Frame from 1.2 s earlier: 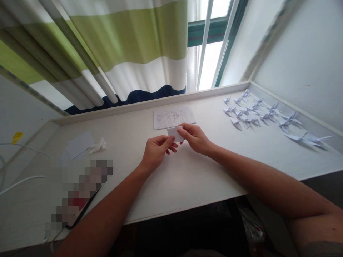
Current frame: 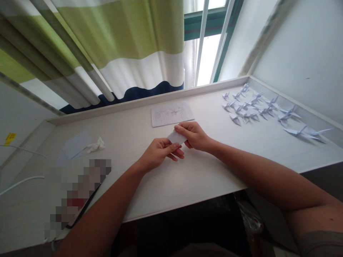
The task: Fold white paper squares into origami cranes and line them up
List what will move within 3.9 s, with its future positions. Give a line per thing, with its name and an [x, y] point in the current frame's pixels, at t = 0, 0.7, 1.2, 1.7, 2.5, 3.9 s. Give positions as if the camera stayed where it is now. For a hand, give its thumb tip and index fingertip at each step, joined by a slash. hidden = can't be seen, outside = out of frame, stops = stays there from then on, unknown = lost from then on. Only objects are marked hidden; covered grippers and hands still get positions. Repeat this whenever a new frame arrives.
small folded white paper: [177, 138] [177, 140] [171, 134] [170, 131] [173, 138] [170, 143]
left hand: [183, 144]/[182, 150] [178, 135]/[179, 145] [178, 136]/[180, 142] [173, 135]/[175, 140] [171, 130]/[172, 137] [169, 146]/[169, 147]
right hand: [173, 126]/[180, 138] [172, 134]/[178, 141] [171, 127]/[182, 141] [167, 121]/[173, 128] [170, 126]/[181, 135] [173, 145]/[172, 147]

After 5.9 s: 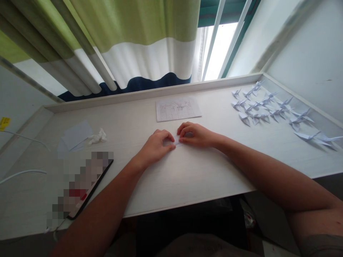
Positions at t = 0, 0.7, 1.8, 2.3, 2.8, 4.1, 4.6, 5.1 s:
left hand: [174, 146]/[174, 143] [180, 148]/[180, 150] [179, 148]/[180, 152] [180, 148]/[181, 152] [179, 148]/[181, 152] [180, 148]/[182, 148] [180, 148]/[181, 151] [181, 146]/[176, 146]
right hand: [180, 140]/[182, 143] [180, 140]/[182, 141] [184, 130]/[184, 129] [181, 141]/[180, 142] [180, 137]/[181, 137] stops

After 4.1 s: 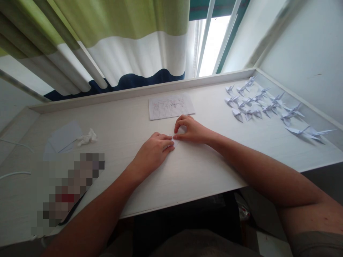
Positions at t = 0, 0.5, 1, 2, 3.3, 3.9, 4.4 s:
left hand: [173, 147]/[176, 147] [173, 147]/[174, 149] [174, 144]/[169, 144] [171, 147]/[168, 144] [169, 143]/[167, 142] [170, 144]/[169, 147] [170, 144]/[171, 147]
right hand: [174, 137]/[175, 135] [172, 137]/[174, 135] [172, 138]/[174, 134] [171, 136]/[172, 137] [171, 139]/[170, 142] [179, 142]/[174, 143] [174, 145]/[174, 144]

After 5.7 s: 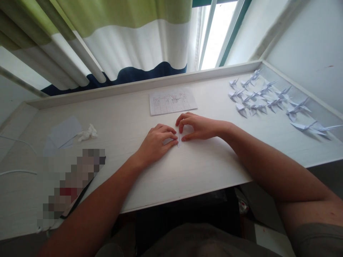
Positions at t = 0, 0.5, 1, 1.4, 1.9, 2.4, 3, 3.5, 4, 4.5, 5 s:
left hand: [177, 142]/[178, 142] [178, 141]/[179, 137] [179, 142]/[180, 135] [178, 142]/[181, 137] [178, 142]/[178, 137] [178, 143]/[178, 137] [178, 142]/[178, 137] [180, 143]/[177, 143] [179, 143]/[177, 143] [178, 142]/[177, 143] [178, 142]/[177, 138]

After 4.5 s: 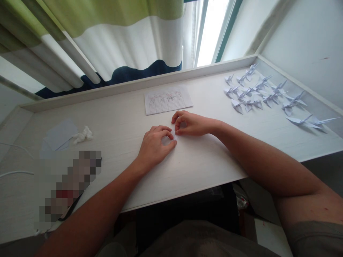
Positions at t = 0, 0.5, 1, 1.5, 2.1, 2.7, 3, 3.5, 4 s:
left hand: [174, 141]/[173, 142] [174, 141]/[172, 137] [175, 140]/[173, 139] [174, 139]/[173, 139] [174, 139]/[173, 139] [174, 137]/[172, 133] [170, 139]/[170, 134] [172, 135]/[174, 135] [171, 135]/[174, 135]
right hand: [177, 134]/[178, 135] [179, 133]/[179, 134] [178, 133]/[179, 135] [178, 132]/[177, 134] [175, 133]/[174, 127] [175, 135]/[174, 127] [175, 137]/[178, 130] stops

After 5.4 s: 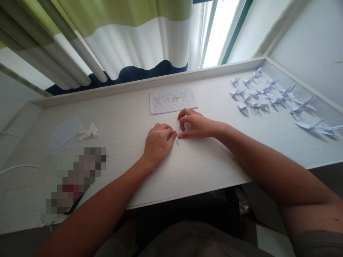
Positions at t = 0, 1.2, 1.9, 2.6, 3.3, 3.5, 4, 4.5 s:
small folded white paper: [178, 136] [178, 136] [177, 136] [177, 136] [178, 136] [178, 136] [175, 136] [177, 126]
left hand: [176, 133]/[177, 136] [174, 133]/[172, 134] [176, 138]/[174, 136] [176, 141]/[174, 133] [173, 131]/[175, 133] [172, 130]/[174, 131] [168, 133]/[168, 134] [181, 130]/[180, 133]
right hand: [179, 138]/[183, 133] [177, 134]/[182, 132] [177, 134]/[181, 131] [177, 134]/[181, 131] [178, 134]/[180, 130] [177, 133]/[180, 129] [177, 132]/[176, 132] [175, 119]/[178, 116]

